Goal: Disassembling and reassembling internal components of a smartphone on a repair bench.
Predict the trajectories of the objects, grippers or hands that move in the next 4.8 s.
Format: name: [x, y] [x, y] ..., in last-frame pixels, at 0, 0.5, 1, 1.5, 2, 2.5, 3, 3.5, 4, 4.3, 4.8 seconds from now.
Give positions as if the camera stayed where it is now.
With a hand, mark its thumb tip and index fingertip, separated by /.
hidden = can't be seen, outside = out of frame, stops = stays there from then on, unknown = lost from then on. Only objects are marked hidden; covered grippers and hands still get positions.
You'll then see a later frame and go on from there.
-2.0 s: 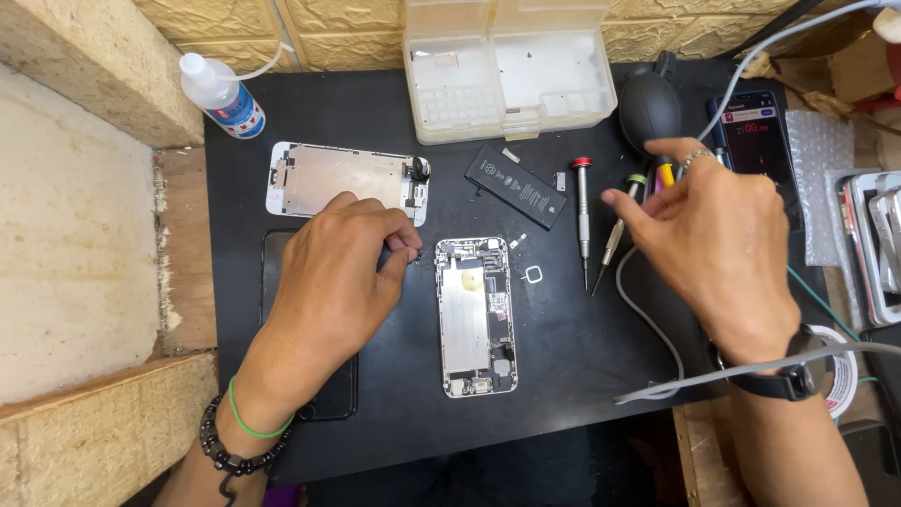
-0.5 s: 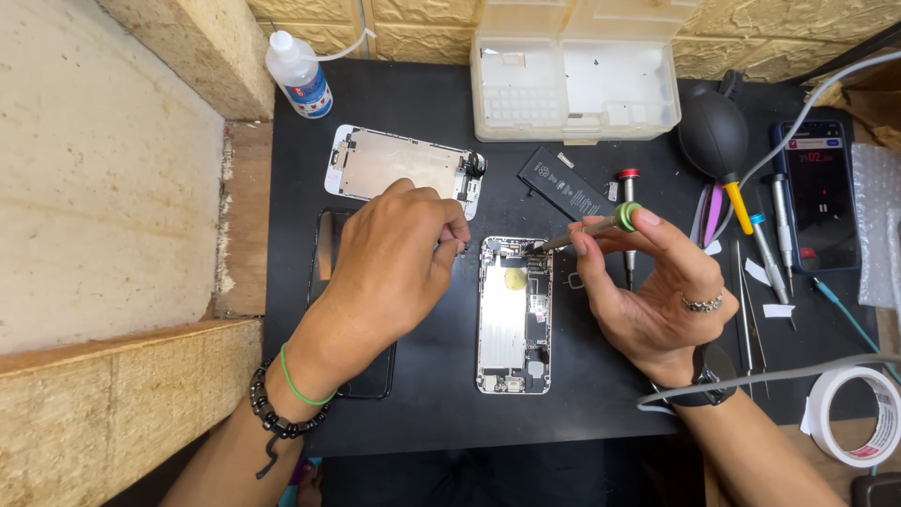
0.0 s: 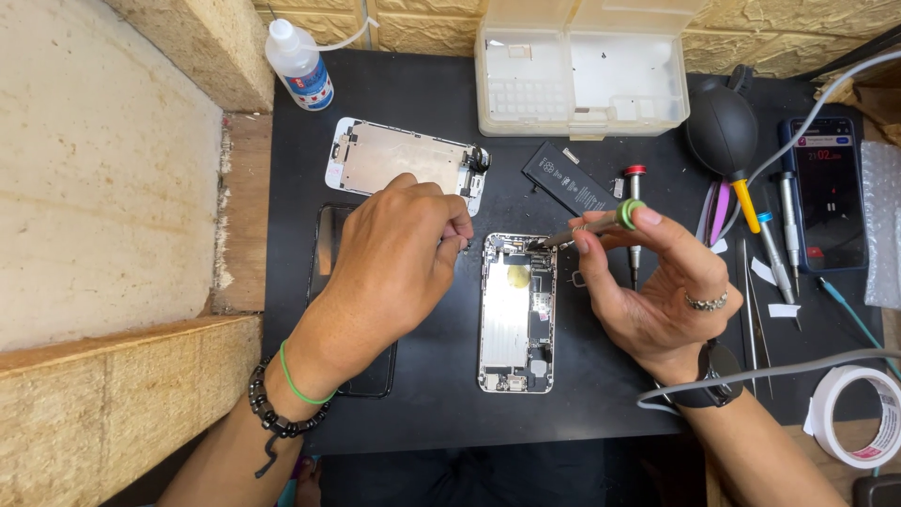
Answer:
green-capped precision screwdriver: [584, 230] [580, 237] [575, 238] [579, 234] [577, 234] [704, 160] [660, 203] stops
right hand: [582, 232]/[643, 221] [567, 259]/[632, 239] [559, 247]/[629, 242] [566, 248]/[632, 224] [572, 241]/[628, 226] [687, 156]/[779, 103] [663, 213]/[680, 163] [609, 240]/[604, 211] [584, 252]/[571, 235] stops

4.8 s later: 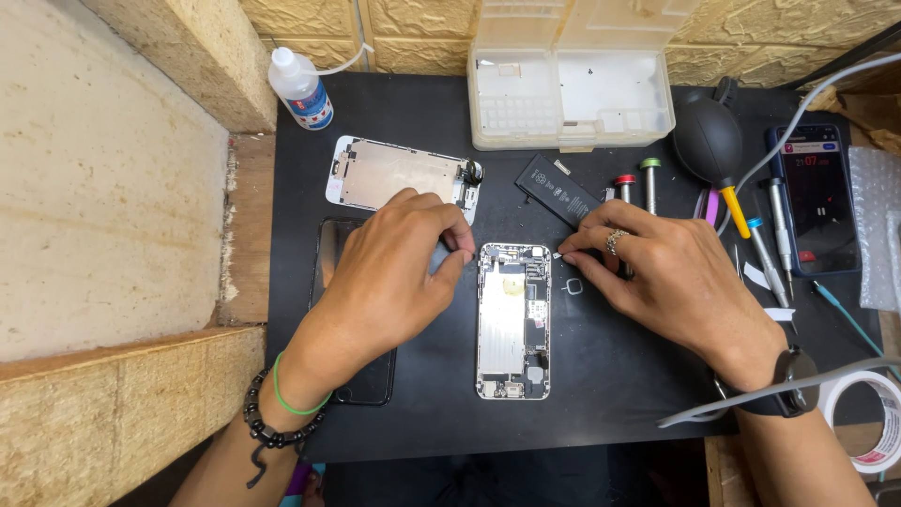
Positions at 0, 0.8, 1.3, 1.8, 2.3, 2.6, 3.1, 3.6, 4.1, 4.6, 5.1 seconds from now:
tiny black and silver phone component: [469, 256] [503, 250] [504, 249] [505, 247] [502, 245] [500, 249] [494, 251] [490, 251] [491, 250] [498, 247] [490, 248]
left hand: [449, 254]/[464, 260] [497, 243]/[504, 254] [499, 241]/[507, 245] [499, 239]/[510, 244] [494, 235]/[501, 236] [462, 222]/[480, 218] [452, 232]/[471, 228] [448, 231]/[467, 232] [461, 239]/[467, 232] [446, 232]/[470, 240] [453, 235]/[467, 259]
right hand: [572, 257]/[567, 247] [557, 252]/[562, 241] [506, 264]/[514, 243] [515, 250]/[517, 240] [507, 255]/[508, 236] [505, 258]/[503, 238] [495, 260]/[494, 239] [489, 261]/[492, 236] [495, 258]/[496, 238] [505, 252]/[504, 234] [503, 253]/[498, 242]

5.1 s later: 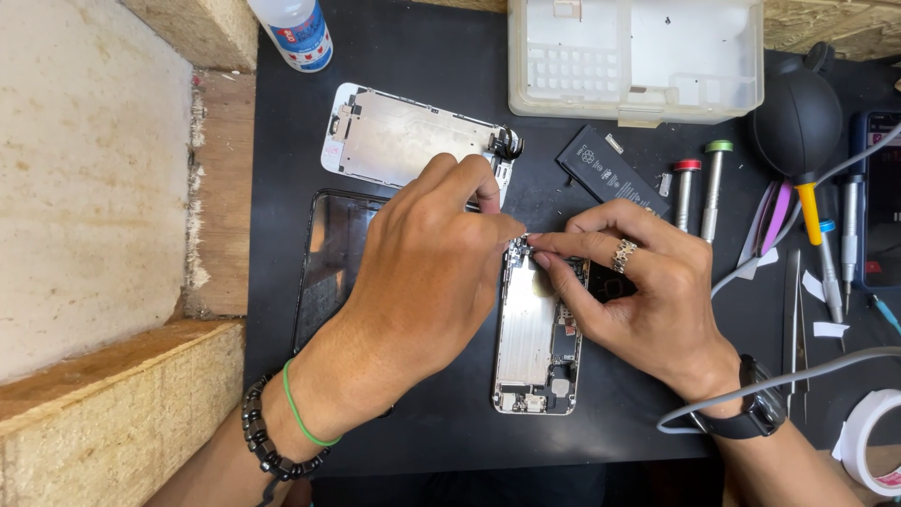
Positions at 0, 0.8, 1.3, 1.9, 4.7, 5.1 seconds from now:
left hand: [483, 225]/[498, 255] [506, 243]/[505, 255] [508, 243]/[497, 261] [484, 252]/[487, 273] [504, 199]/[460, 252] [506, 203]/[463, 254]
right hand: [541, 250]/[538, 238] [540, 249]/[540, 239] [540, 250]/[542, 241] [621, 214]/[615, 205] unknown

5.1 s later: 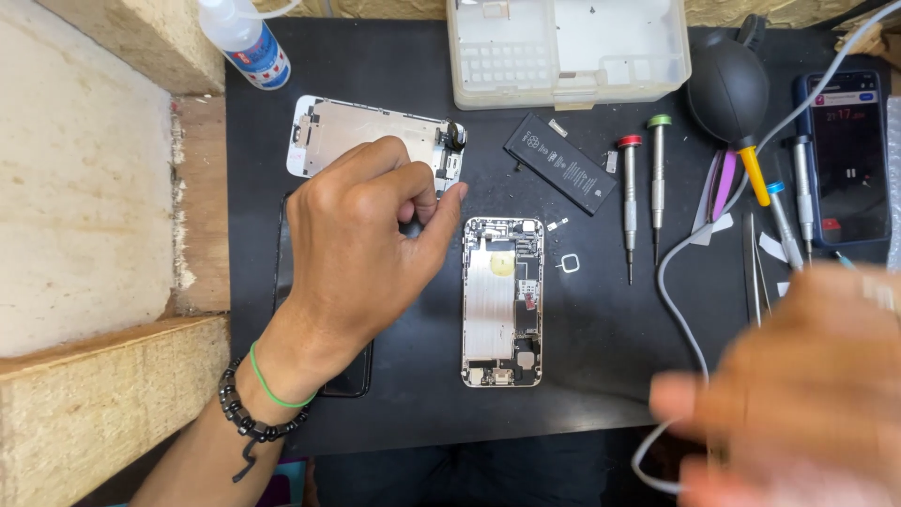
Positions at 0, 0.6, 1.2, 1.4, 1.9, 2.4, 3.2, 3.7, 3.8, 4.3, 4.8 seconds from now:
left hand: [450, 183]/[412, 229] [422, 156]/[435, 171] [457, 212]/[436, 209] [430, 224]/[468, 228] [434, 208]/[444, 252] [443, 204]/[442, 255] [446, 213]/[434, 262] [433, 221]/[435, 265] [429, 221]/[429, 268] [439, 194]/[430, 244] [425, 206]/[424, 246]
right hand: [691, 486]/[647, 375] [617, 134]/[617, 146] [635, 138]/[632, 149] [633, 137]/[630, 151] [633, 139]/[630, 152] [632, 141]/[629, 151] [632, 139]/[629, 153] [573, 177]/[586, 182] [534, 209]/[548, 205] [486, 255]/[479, 232] [484, 263]/[474, 234]

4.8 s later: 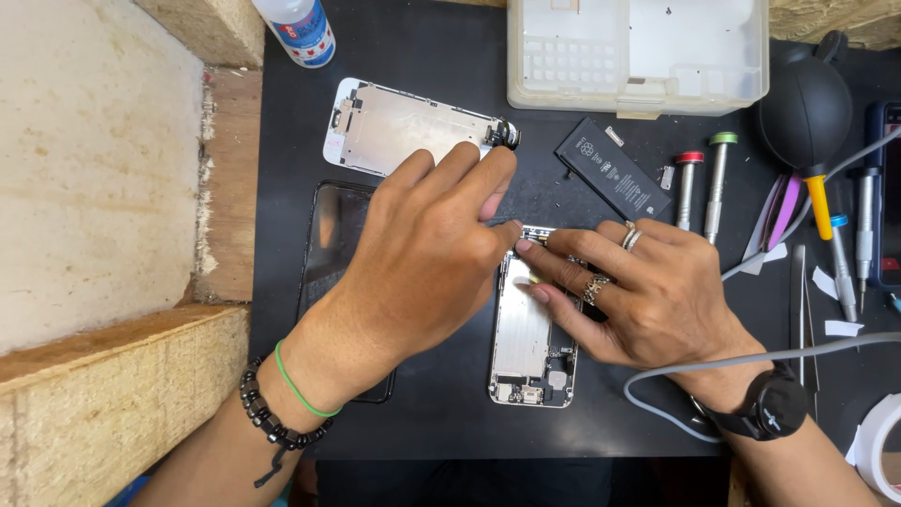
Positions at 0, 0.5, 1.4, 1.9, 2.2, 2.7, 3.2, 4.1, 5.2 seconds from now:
left hand: [472, 212]/[469, 256] [474, 223]/[474, 261] [471, 220]/[464, 264] [469, 223]/[472, 248] [471, 220]/[463, 254] [464, 225]/[459, 259] [466, 228]/[459, 259] [477, 220]/[463, 261] [471, 231]/[463, 268]
right hand: [530, 279]/[521, 246] [534, 280]/[525, 254] [531, 282]/[523, 252] [534, 249]/[526, 222] [525, 249]/[526, 237] [523, 251]/[523, 241] [528, 248]/[532, 248] [532, 245]/[539, 245] [526, 252]/[531, 246]

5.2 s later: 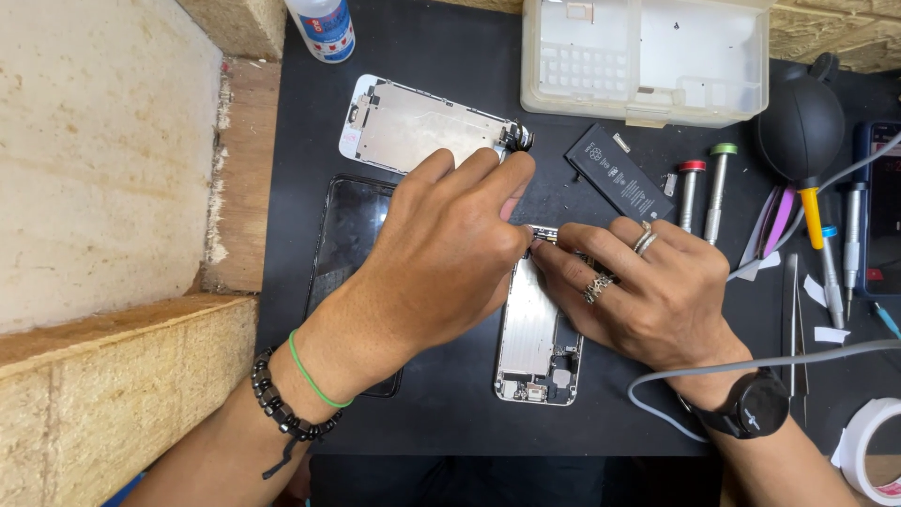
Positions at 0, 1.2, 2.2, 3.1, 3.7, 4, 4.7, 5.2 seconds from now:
left hand: [485, 227]/[476, 263] [526, 210]/[487, 257] [519, 211]/[482, 265] [506, 222]/[476, 269] [496, 234]/[482, 258] [496, 232]/[485, 257] [492, 236]/[476, 262] [503, 228]/[481, 265]
right hand: [539, 249]/[544, 244] [539, 259]/[542, 249] [539, 277]/[535, 243] [550, 284]/[544, 255] [559, 285]/[540, 242] [554, 280]/[538, 247] [551, 288]/[540, 243] [549, 295]/[536, 244]

